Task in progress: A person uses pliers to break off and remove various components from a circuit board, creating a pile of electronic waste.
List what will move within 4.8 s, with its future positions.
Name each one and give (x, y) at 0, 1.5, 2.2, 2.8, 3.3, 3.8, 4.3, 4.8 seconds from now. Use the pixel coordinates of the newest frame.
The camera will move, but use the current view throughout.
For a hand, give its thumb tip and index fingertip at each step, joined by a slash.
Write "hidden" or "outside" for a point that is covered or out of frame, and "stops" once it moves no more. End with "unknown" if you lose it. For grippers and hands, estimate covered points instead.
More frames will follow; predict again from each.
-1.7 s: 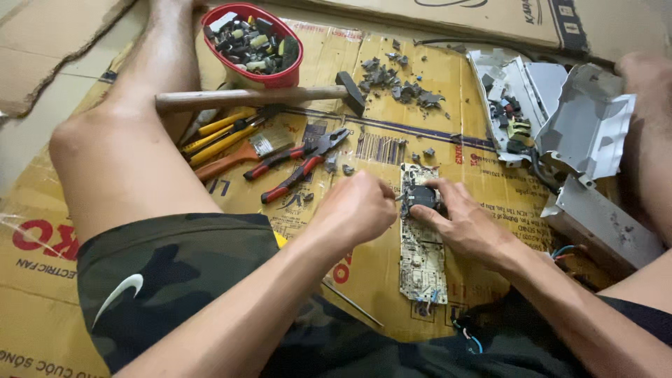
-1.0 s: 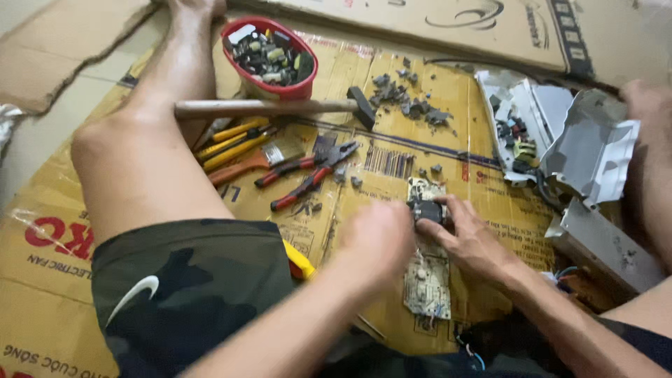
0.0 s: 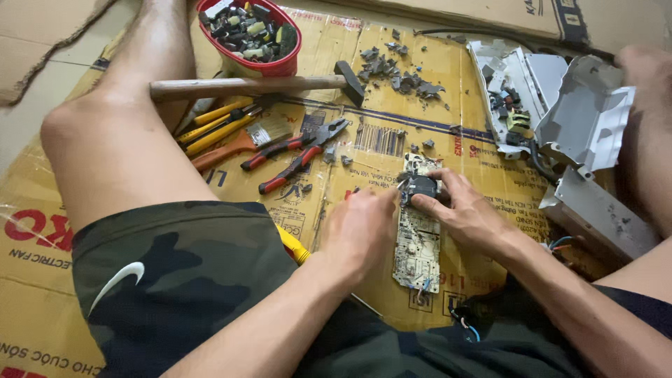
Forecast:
circuit board with black transformer: (419, 225) (422, 227) (424, 223) (422, 222) (433, 210) (442, 195) stops
left hand: (388, 205)/(398, 200) (395, 222)/(393, 224) (385, 214)/(392, 214) (396, 199)/(401, 193) (378, 200)/(389, 196) (373, 224)/(381, 226) (372, 219)/(380, 221) (379, 222)/(387, 226)
right hand: (414, 206)/(425, 181) (414, 201)/(417, 179) (417, 195)/(415, 174) (419, 193)/(418, 171) (408, 210)/(427, 174) (406, 205)/(413, 165) (408, 206)/(411, 171) (408, 207)/(410, 170)

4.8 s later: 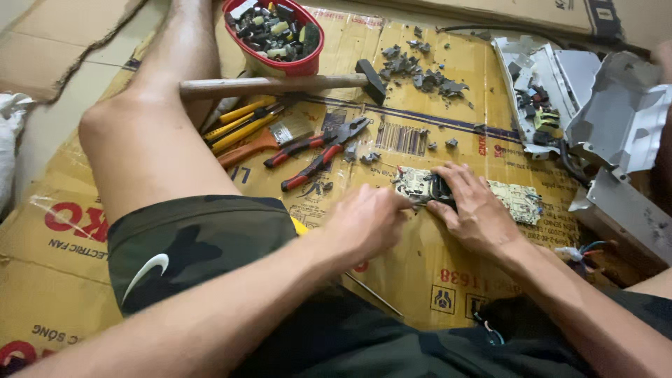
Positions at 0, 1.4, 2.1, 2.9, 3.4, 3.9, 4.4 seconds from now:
circuit board with black transformer: (467, 195) (460, 197) (459, 195) (458, 194) (476, 208) (483, 160) (482, 170)
small wooden-handled screwdriver: hidden (414, 205) hidden hidden (429, 168) (410, 203) (406, 201)
left hand: (401, 221)/(408, 225) (410, 211)/(421, 217) (405, 224)/(411, 211) (407, 202)/(410, 206) (436, 176)/(435, 170) (416, 206)/(413, 204) (408, 206)/(408, 211)
right hand: (429, 207)/(432, 170) (438, 203)/(449, 169) (437, 202)/(452, 175) (439, 200)/(455, 173) (458, 182)/(478, 164) (465, 168)/(501, 156) (467, 173)/(497, 169)

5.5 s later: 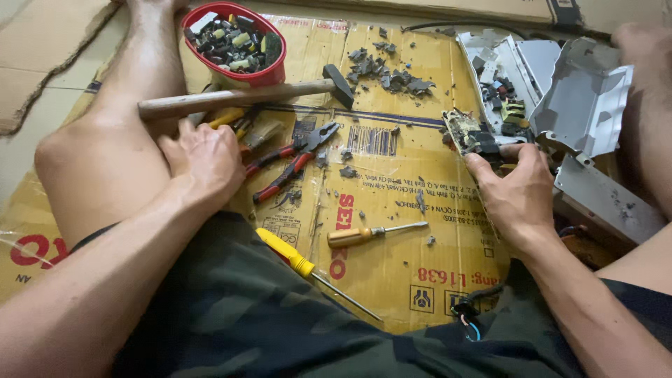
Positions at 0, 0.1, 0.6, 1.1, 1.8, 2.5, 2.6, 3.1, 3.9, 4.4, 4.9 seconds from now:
circuit board with black transformer: (483, 152) (483, 153) (410, 246) (531, 163) (476, 174) (460, 183) (459, 182) (441, 183) (437, 186) (435, 194) (437, 197)
small wooden-handled screwdriver: (373, 233) (373, 233) (373, 233) (373, 233) (373, 233) (373, 233) (373, 233) (373, 233) (368, 235) (365, 236) (350, 200)
orange-handled paintbrush: (252, 141) (248, 146) (266, 127) (410, 225) (357, 225) (340, 100) (365, 135) (307, 136) stops
left hand: (229, 161)/(227, 150) (230, 163)/(226, 142) (265, 139)/(248, 155) (385, 215)/(391, 215) (334, 211)/(353, 207) (319, 101)/(318, 104) (337, 136)/(354, 144) (340, 237)/(325, 232) (380, 315)/(366, 301) (363, 250)/(362, 249) (353, 205)/(345, 223)
right hand: (473, 154)/(502, 153) (473, 154)/(502, 153) (392, 237)/(393, 236) (553, 125)/(510, 136) (478, 137)/(460, 151) (452, 150)/(448, 163) (450, 151)/(449, 164) (423, 197)/(440, 156) (415, 185)/(434, 166) (410, 175)/(432, 164) (401, 194)/(431, 164)

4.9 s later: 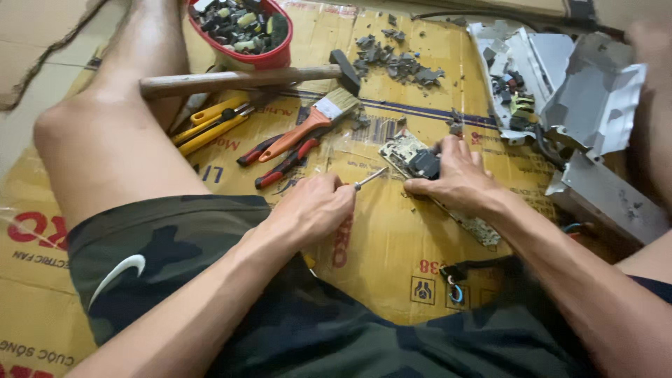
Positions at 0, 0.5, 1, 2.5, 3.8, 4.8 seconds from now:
circuit board with black transformer: (441, 189) (437, 191) (428, 199) (410, 206) (398, 209) (404, 212)
small wooden-handled screwdriver: (352, 189) (363, 196) (353, 185) (391, 194) (385, 174) (395, 168)
left hand: (357, 192)/(347, 212) (367, 192)/(367, 198) (347, 182)/(358, 181) (388, 204)/(390, 223) (387, 168)/(389, 165) (390, 166)/(372, 191)
right hand: (405, 185)/(436, 155) (421, 175)/(433, 153) (407, 175)/(433, 158) (408, 191)/(440, 173) (402, 199)/(436, 176) (406, 198)/(434, 178)

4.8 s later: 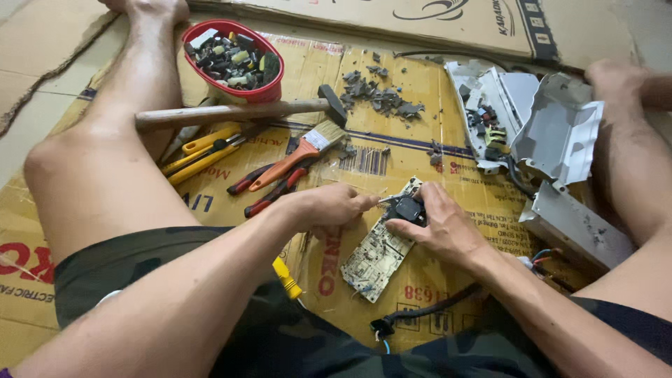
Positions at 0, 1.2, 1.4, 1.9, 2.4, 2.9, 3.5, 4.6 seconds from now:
circuit board with black transformer: (388, 239) (410, 237) (408, 236) (408, 237) (407, 237) (407, 237) (407, 238) (401, 235)
small wooden-handled screwdriver: (378, 203) (335, 223) (341, 228) (353, 251) stops
orange-handled paintbrush: (301, 152) (301, 152) (301, 152) (304, 152) (258, 137) (257, 157) stops
red and black pliers: (277, 183) (277, 183) (277, 183) (277, 183) (277, 183) (292, 180) (361, 214) (365, 216)
left hand: (374, 197)/(358, 220) (346, 212)/(330, 223) (347, 218)/(331, 227) (316, 191)/(305, 181) (250, 147)/(238, 141) (273, 191)/(260, 169) (332, 212)/(328, 210) (360, 211)/(340, 195)
right hand: (391, 226)/(417, 206) (413, 200)/(423, 196) (412, 200)/(423, 200) (412, 199)/(426, 201) (406, 211)/(429, 201) (412, 202)/(425, 198) (413, 200)/(424, 203) (410, 215)/(425, 200)

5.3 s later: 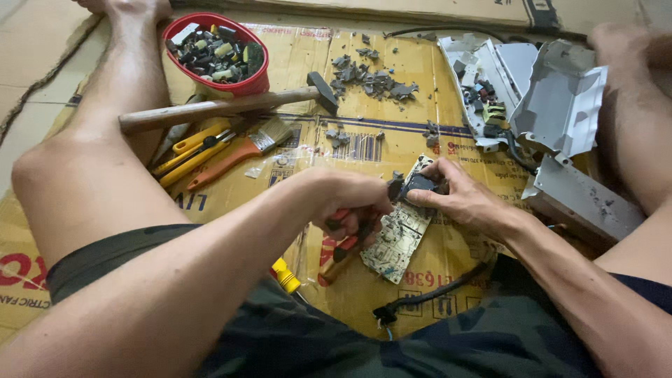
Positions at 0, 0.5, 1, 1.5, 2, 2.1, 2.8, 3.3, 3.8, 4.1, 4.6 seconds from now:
circuit board with black transformer: (404, 220) (408, 224) (397, 230) (416, 216) (412, 215) (408, 203) (443, 193) (432, 159) (431, 97) (478, 168) (463, 162)
small wooden-handled screwdriver: (344, 255) (315, 223) (310, 191) (315, 155) stops
red and black pliers: (368, 208) (376, 198) (347, 201) (364, 201) (371, 202) (368, 201) (386, 198) (355, 220) (354, 156) (406, 174) (404, 228)
left hand: (386, 214)/(374, 222) (369, 216)/(353, 225) (345, 213)/(328, 210) (367, 220)/(353, 225) (369, 218)/(363, 230) (368, 225)/(363, 234) (373, 211)/(368, 211) (394, 206)/(391, 222) (380, 166)/(377, 186) (396, 166)/(395, 170) (417, 248)/(407, 263)
right hand: (411, 206)/(423, 187) (412, 198)/(426, 181) (394, 210)/(414, 179) (413, 207)/(416, 167) (409, 199)/(416, 162) (414, 161)/(452, 130) (435, 147)/(439, 155) (408, 179)/(436, 169) (402, 151)/(433, 120) (452, 125)/(399, 159) (477, 162)/(451, 182)

